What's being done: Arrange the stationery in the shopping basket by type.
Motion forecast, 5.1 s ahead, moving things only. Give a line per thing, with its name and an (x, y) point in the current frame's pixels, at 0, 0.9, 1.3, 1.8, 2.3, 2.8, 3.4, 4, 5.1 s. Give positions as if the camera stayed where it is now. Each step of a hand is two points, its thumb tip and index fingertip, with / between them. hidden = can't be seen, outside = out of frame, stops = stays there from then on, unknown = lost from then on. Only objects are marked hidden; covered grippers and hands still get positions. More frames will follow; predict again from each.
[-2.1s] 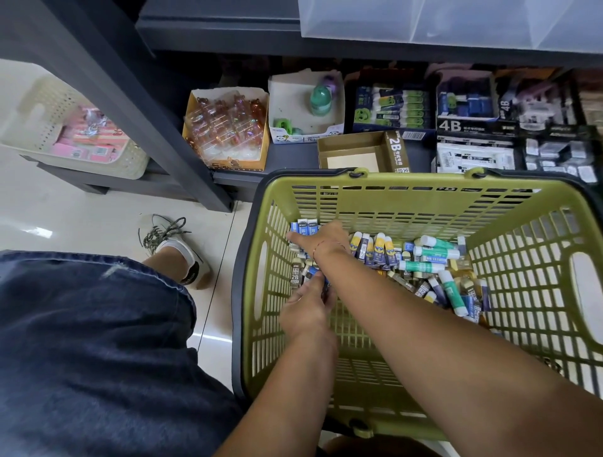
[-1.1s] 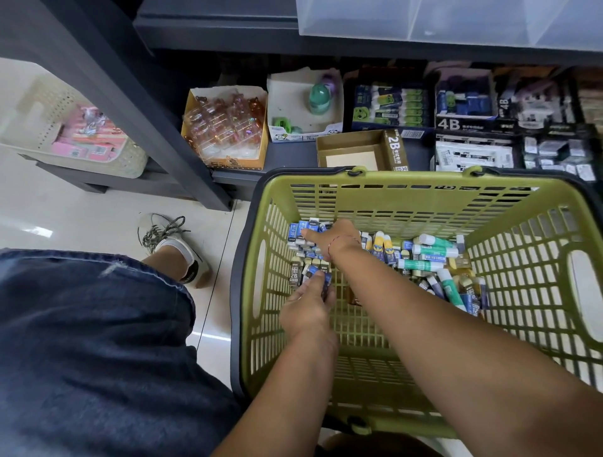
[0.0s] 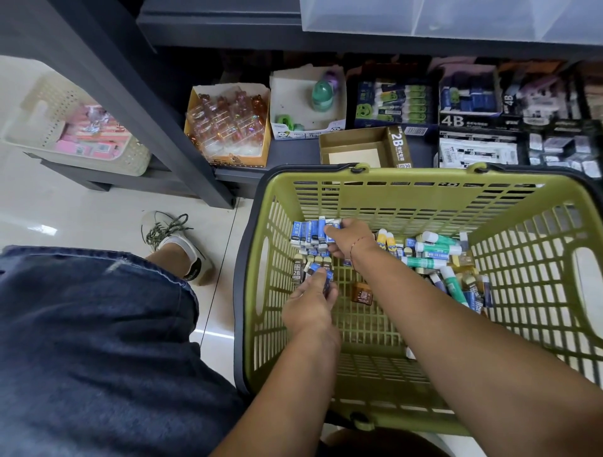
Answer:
blue eraser: (319, 271) (322, 271) (323, 271) (322, 270) (323, 271) (323, 272) (320, 272) (336, 268) hidden
left hand: (328, 271)/(326, 274) (331, 271)/(328, 275) (331, 272)/(328, 275) (330, 272)/(328, 275) (330, 272)/(328, 275) (329, 271)/(327, 275) (328, 272)/(325, 276) (341, 271)/(336, 272) (342, 262)/(336, 261)
right hand: (324, 226)/(340, 222) (320, 228)/(331, 227) (317, 227)/(327, 227) (312, 216)/(313, 220) (318, 229)/(318, 222) (318, 230)/(328, 235) (313, 230)/(315, 236) (340, 276)/(337, 270) (364, 271)/(366, 271)

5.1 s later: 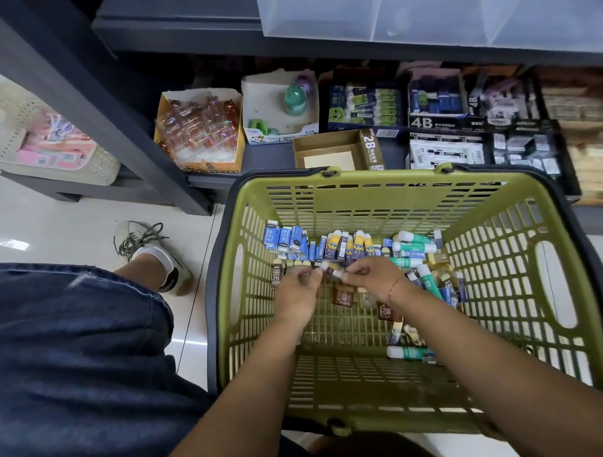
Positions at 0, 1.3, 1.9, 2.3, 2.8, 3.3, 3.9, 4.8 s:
brown pencil sharpener: (343, 297) (343, 297) (343, 297) (343, 297) (343, 297) (343, 297) (353, 328) (352, 347)
brown pencil sharpener: (385, 311) (385, 311) (385, 311) (385, 311) (385, 311) (386, 310) (383, 311) (374, 346)
left hand: (320, 266)/(314, 265) (355, 268)/(352, 236) (356, 247)/(346, 254) (345, 247)/(342, 250) (342, 250)/(332, 241) (347, 313)/(343, 282) (353, 333)/(358, 324) (350, 344)/(351, 333)
right hand: (342, 273)/(344, 273) (370, 248)/(374, 243) (369, 245)/(374, 245) (368, 246)/(373, 240) (369, 249)/(369, 241) (383, 316)/(376, 285) (388, 316)/(378, 300) (377, 341)/(368, 329)

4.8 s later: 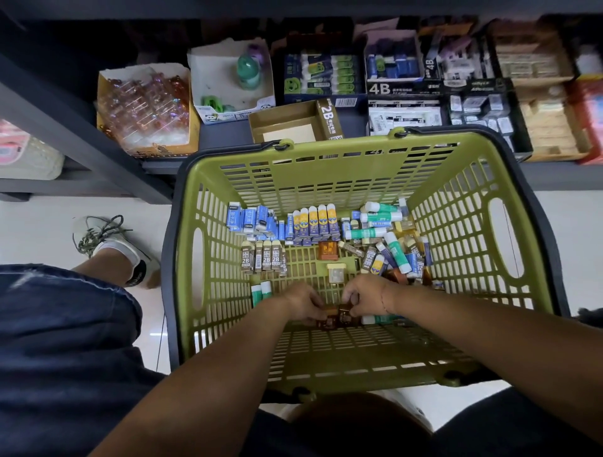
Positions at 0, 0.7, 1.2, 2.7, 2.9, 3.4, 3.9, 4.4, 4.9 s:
clear yellowish pencil sharpener: (336, 273) (336, 273) (326, 297) hidden hidden (322, 316) stops
amber pencil sharpener: (328, 251) (326, 251) (327, 252) hidden hidden (345, 293) hidden hidden hidden
brown pencil sharpener: hidden hidden hidden (394, 279) (394, 278) (352, 256) (318, 285) (341, 295) (342, 291)
amber pencil sharpener: hidden hidden hidden (423, 293) (421, 293) (391, 266) (342, 292) hidden hidden
left hand: (324, 317)/(325, 306) (345, 311)/(337, 302) (332, 308)/(330, 291) (392, 289)/(382, 266) (401, 293)/(392, 271) (357, 263)/(347, 262) (322, 281)/(319, 274) (343, 302)/(333, 278) (352, 311)/(348, 279)
right hand: (350, 311)/(342, 301) (334, 272)/(338, 263) (337, 262)/(341, 259) (428, 299)/(419, 278) (422, 302)/(418, 283) (388, 269)/(382, 257) (339, 288)/(331, 279) (393, 250)/(384, 248) (415, 242)/(409, 244)

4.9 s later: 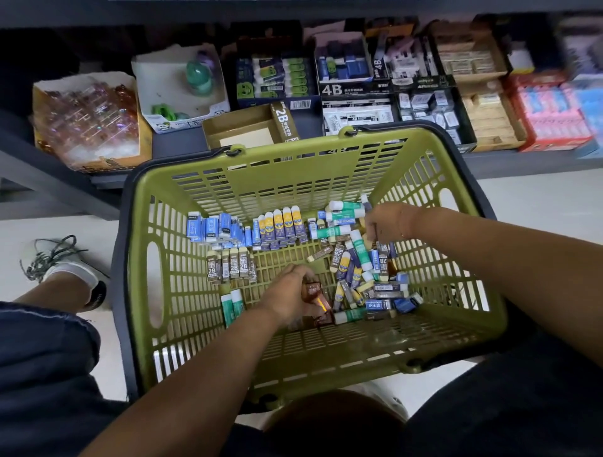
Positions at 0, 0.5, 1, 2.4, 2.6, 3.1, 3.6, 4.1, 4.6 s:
amber pencil sharpener: hidden hidden (369, 244) (317, 296) stops
green glue stick: (331, 232) (331, 232) (331, 232) (331, 232) (331, 232) (331, 232) (338, 232) (328, 241) (266, 313)
left hand: (323, 311)/(317, 279) (327, 308)/(316, 282) (327, 308)/(315, 281) (302, 280)/(303, 283) (313, 294)/(307, 279) (310, 277)/(304, 267) (327, 242)/(326, 215) (326, 250)/(314, 245) (265, 296)/(269, 296)
right hand: (379, 237)/(373, 239) (388, 269)/(375, 257) (397, 281)/(379, 259) (321, 299)/(314, 283) (338, 246)/(343, 228) (355, 232)/(358, 217) (348, 218)/(343, 202) (349, 224)/(349, 199) (352, 237)/(348, 206)

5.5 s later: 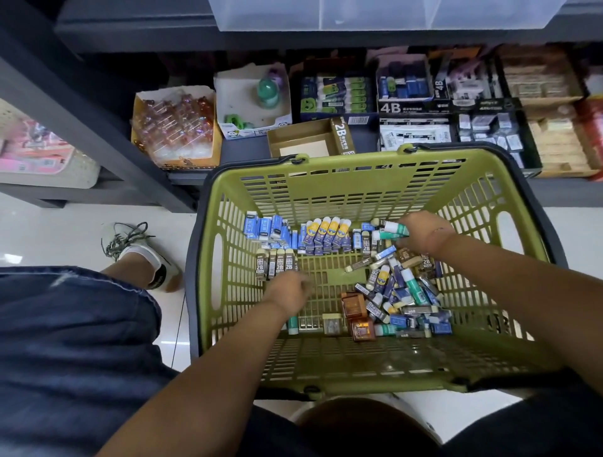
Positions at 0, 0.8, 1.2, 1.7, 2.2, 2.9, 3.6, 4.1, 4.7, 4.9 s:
pair of green glue sticks: (393, 230) (296, 319) (289, 318) (305, 311) (311, 319) (309, 316) (317, 314) stops
left hand: (314, 283)/(314, 282) (294, 314)/(289, 307) (276, 297)/(281, 289) (287, 300)/(294, 289) (297, 311)/(326, 289) (309, 295)/(316, 287) (304, 292)/(312, 283) (309, 300)/(322, 285) (309, 299)/(318, 289) (309, 299)/(318, 289)
right hand: (396, 241)/(402, 232) (294, 313)/(295, 311) (298, 321)/(285, 292) (365, 254)/(358, 253) (403, 275)/(415, 265) (399, 263)/(398, 249) (373, 260)/(373, 265) (420, 294)/(408, 284) (430, 292)/(411, 279) (422, 291)/(410, 283)

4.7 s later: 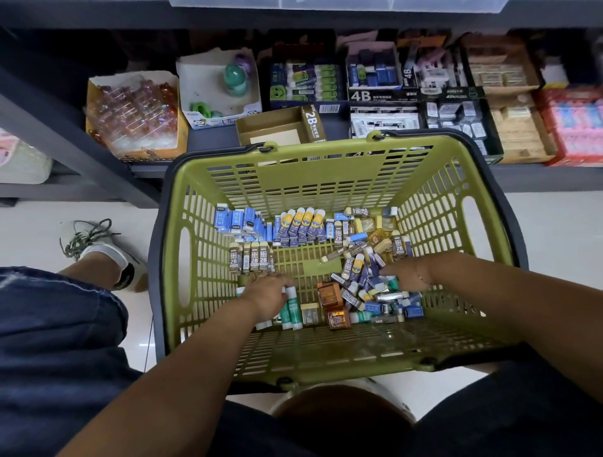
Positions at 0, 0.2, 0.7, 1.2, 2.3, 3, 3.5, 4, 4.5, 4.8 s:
green glue stick: (392, 284) (393, 285) (394, 293) (394, 293) (394, 292) (287, 304) (295, 309) stops
left hand: (285, 291)/(294, 281) (285, 291)/(294, 281) (283, 285)/(291, 286) (285, 285)/(292, 285) (391, 290)/(384, 276) (256, 297)/(257, 292) (300, 288)/(301, 275) (301, 300)/(307, 292) (292, 288)/(297, 277) (304, 290)/(306, 279)
right hand: (403, 278)/(385, 266) (396, 277)/(385, 270) (387, 274)/(389, 273) (390, 273)/(392, 276) (405, 279)/(393, 277) (286, 282)/(276, 283) (368, 262)/(374, 265) (389, 258)/(382, 245) (309, 284)/(313, 282) (335, 243)/(331, 247)

